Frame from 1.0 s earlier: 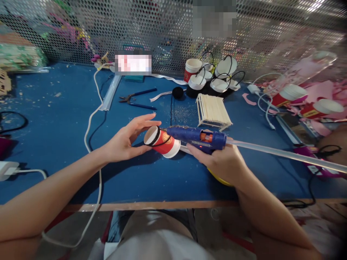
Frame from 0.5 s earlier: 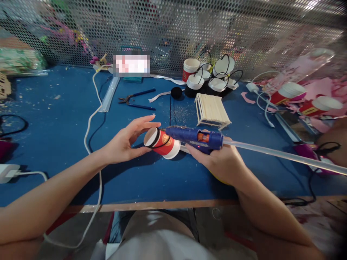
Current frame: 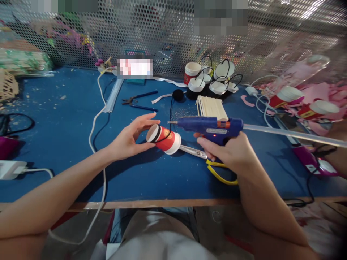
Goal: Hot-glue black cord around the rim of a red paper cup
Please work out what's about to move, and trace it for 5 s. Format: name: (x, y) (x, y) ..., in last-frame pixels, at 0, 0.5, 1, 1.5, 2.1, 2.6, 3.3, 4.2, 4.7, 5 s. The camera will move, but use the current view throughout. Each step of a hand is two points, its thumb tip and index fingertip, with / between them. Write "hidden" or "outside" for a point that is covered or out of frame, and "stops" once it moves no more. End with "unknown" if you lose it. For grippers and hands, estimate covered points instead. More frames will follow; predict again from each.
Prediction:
red paper cup: (164, 139) (163, 137) (165, 142) (162, 156) (163, 157) (164, 158) (166, 158) (163, 165) (160, 166) (159, 164)
blue hot glue gun: (213, 128) (222, 101) (219, 112) stops
black cord: (171, 116) (171, 116) (171, 116) (173, 125) (180, 125) (180, 123) (178, 122) stops
left hand: (154, 147)/(157, 115) (155, 144)/(153, 113) (155, 147)/(156, 116) (155, 153)/(163, 126) (157, 152)/(164, 129) (159, 154)/(166, 132) (157, 157)/(167, 133) (151, 156)/(163, 132) (150, 131)/(143, 128) (143, 118)/(141, 137)
right hand: (196, 139)/(199, 140) (216, 105)/(226, 114) (188, 122)/(183, 121) (175, 144)/(172, 148) (170, 145)/(171, 149) (172, 143)/(173, 149) (172, 142)/(172, 147) (171, 147)/(164, 148) stops

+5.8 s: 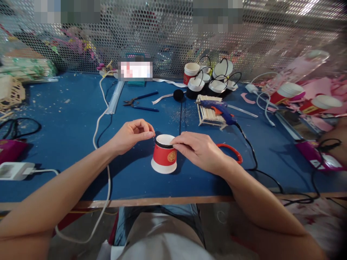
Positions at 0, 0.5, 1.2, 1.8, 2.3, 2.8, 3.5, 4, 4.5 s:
red paper cup: (164, 155) (165, 152) (165, 152) (164, 152) (165, 145) (163, 144) (161, 134) (162, 135) (164, 140)
blue hot glue gun: (220, 110) (220, 110) (220, 110) (220, 110) (220, 110) (220, 110) (219, 108) (230, 96) (201, 135)
black cord: (181, 121) (181, 120) (179, 121) (179, 121) (179, 119) (180, 118) (175, 116) stops
left hand: (154, 134)/(147, 134) (154, 132)/(144, 132) (150, 126)/(147, 128) (166, 152)/(168, 126) (163, 144)/(163, 126) (161, 145)/(162, 124) (159, 142)/(160, 120) (158, 139)/(157, 119) (158, 143)/(159, 121)
right hand: (176, 144)/(172, 145) (176, 143)/(172, 146) (176, 142)/(171, 144) (173, 142)/(167, 143) (174, 140)/(172, 138) (172, 145)/(171, 144) (224, 116)/(224, 117) (220, 110)/(222, 109) (185, 143)/(190, 147)

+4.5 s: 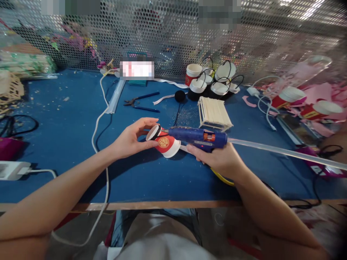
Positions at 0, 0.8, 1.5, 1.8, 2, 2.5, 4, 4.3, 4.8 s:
blue hot glue gun: (203, 139) (197, 145) (199, 144) (198, 145) (198, 147) (196, 149) (196, 149) (194, 150) (202, 136)
right hand: (186, 147)/(191, 151) (187, 150)/(188, 152) (187, 149)/(188, 151) (188, 150)/(187, 152) (189, 151)/(188, 153) (188, 153)/(189, 156) (188, 155)/(193, 159) (188, 155)/(193, 159) (190, 141)/(190, 145)

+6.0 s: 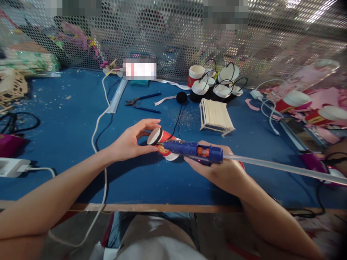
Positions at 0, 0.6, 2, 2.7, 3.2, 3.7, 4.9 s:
red paper cup: (164, 144) (167, 146) (168, 147) (170, 151) (171, 153) (169, 150) (169, 159)
blue hot glue gun: (197, 152) (204, 140) (219, 110) (224, 115) stops
black cord: (178, 120) (178, 120) (178, 120) (178, 134) (175, 145) (179, 123) (180, 134)
left hand: (159, 150)/(162, 122) (156, 151)/(164, 126) (158, 154)/(166, 128) (159, 157)/(168, 132) (159, 160)/(170, 136) (160, 156)/(169, 131) (162, 160)/(169, 134)
right hand: (190, 156)/(188, 161) (190, 145)/(190, 146) (210, 108)/(212, 109) (176, 121)/(176, 128) (173, 130)/(172, 138) (184, 134)/(181, 131) (181, 132)/(182, 134)

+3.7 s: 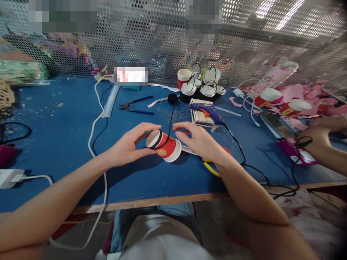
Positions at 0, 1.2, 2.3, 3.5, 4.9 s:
red paper cup: (164, 146) (165, 154) (168, 152) (168, 144) (167, 147)
black cord: (171, 121) (173, 131) (173, 122) (177, 119) (177, 121)
left hand: (156, 153)/(163, 129) (158, 156)/(163, 132) (158, 156)/(164, 132) (170, 161)/(171, 156) (168, 149)/(167, 127)
right hand: (176, 131)/(173, 129) (173, 128)/(174, 131) (167, 131)/(172, 138) (172, 125)/(175, 133) (173, 130)/(173, 134)

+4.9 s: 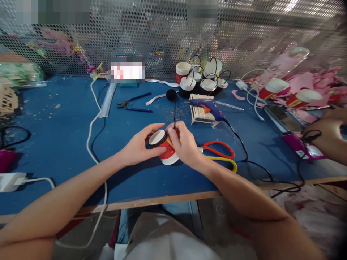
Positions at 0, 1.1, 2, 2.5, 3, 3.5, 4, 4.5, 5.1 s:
red paper cup: (165, 147) (166, 148) (164, 149) (165, 149) (164, 148) (167, 143) (158, 131) (163, 137) (160, 136)
blue hot glue gun: (209, 108) (209, 108) (209, 108) (209, 108) (209, 108) (209, 108) (209, 108) (207, 104) (201, 126)
black cord: (175, 119) (175, 120) (175, 118) (175, 118) (169, 124) (177, 124) (166, 116) stops
left hand: (166, 149)/(165, 126) (166, 151)/(161, 130) (163, 156)/(161, 131) (164, 158)/(162, 130) (162, 154)/(161, 134) (157, 153)/(160, 130) (150, 141)/(151, 122) (154, 148)/(155, 125) (154, 142)/(151, 122)
right hand: (170, 129)/(171, 133) (170, 127)/(173, 131) (165, 131)/(169, 135) (167, 131)/(171, 135) (166, 136)/(168, 139) (179, 124)/(180, 127) (215, 98)/(210, 103) (212, 112)/(213, 106) (186, 136)/(190, 132)

